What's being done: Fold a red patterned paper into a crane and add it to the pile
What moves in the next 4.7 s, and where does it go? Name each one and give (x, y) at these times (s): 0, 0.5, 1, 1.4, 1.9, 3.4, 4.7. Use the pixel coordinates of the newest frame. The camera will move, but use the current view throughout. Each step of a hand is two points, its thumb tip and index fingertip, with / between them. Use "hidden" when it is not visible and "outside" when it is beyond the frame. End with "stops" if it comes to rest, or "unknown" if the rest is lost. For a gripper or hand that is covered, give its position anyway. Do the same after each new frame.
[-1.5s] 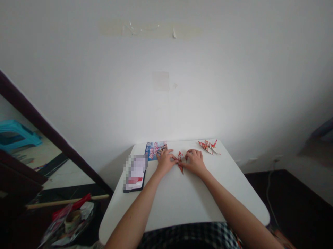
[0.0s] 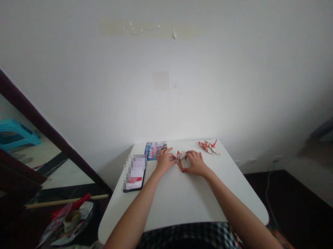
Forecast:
right hand: (183, 171)/(184, 159) (183, 163)/(185, 159) (185, 157)/(183, 156) (184, 155)/(184, 157) (185, 154)/(184, 155) (184, 160)/(182, 160) (185, 158)/(185, 158)

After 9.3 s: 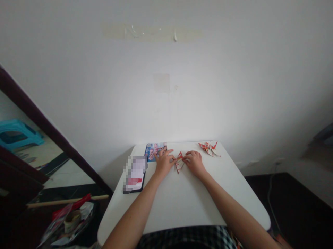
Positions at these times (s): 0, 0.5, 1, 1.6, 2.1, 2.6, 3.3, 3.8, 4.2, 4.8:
left hand: (176, 161)/(176, 162) (176, 161)/(176, 161) (177, 163)/(177, 161) (176, 161)/(176, 161) (179, 166)/(176, 163) (179, 164)/(177, 161) (178, 164)/(176, 160) (179, 164)/(176, 160) (181, 168)/(176, 159) (178, 160)/(176, 160)
right hand: (184, 160)/(182, 159) (184, 160)/(182, 159) (184, 162)/(183, 159) (184, 161)/(183, 159) (184, 166)/(183, 159) (184, 163)/(182, 157) (183, 167)/(182, 157) (182, 169)/(183, 159) (184, 160)/(183, 159) (182, 167)/(183, 159)

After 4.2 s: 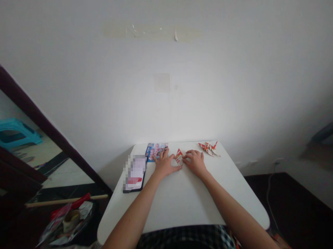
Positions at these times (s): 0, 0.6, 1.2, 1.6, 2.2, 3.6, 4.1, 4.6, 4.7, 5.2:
left hand: (181, 168)/(175, 159) (177, 160)/(176, 160) (180, 166)/(176, 160) (181, 170)/(176, 160) (181, 169)/(176, 159) (181, 171)/(176, 160) (177, 167)/(176, 159) (177, 162)/(177, 161) stops
right hand: (184, 159)/(183, 158) (181, 166)/(183, 159) (184, 160)/(184, 158) (184, 158)/(184, 157) (183, 163)/(182, 156) (183, 165)/(182, 158) (182, 170)/(182, 158) (185, 162)/(183, 160) stops

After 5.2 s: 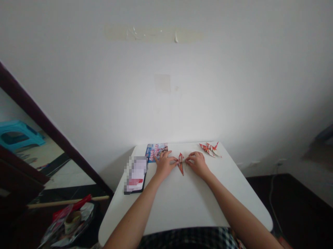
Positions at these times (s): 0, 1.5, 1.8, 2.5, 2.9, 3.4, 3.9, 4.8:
right hand: (186, 161)/(185, 161) (185, 160)/(185, 158) (184, 160)/(185, 158) (184, 160)/(184, 157) (186, 160)/(184, 153) (183, 161)/(183, 158) stops

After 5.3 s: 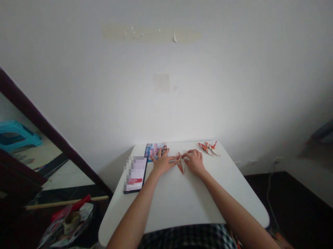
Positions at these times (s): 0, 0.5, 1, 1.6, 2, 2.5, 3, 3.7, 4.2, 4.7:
left hand: (178, 161)/(178, 158) (179, 160)/(177, 160) (179, 160)/(177, 160) (177, 161)/(177, 160) (177, 162)/(178, 159) (178, 163)/(178, 161) (179, 164)/(178, 159) (180, 165)/(177, 160) (180, 166)/(177, 159) (182, 170)/(177, 160)
right hand: (186, 160)/(182, 156) (181, 160)/(182, 157) (181, 160)/(182, 157) (185, 160)/(182, 157) (186, 160)/(183, 157) (186, 161)/(182, 157) (185, 161)/(184, 158) (184, 168)/(183, 158) (184, 170)/(184, 158) (187, 165)/(184, 158)

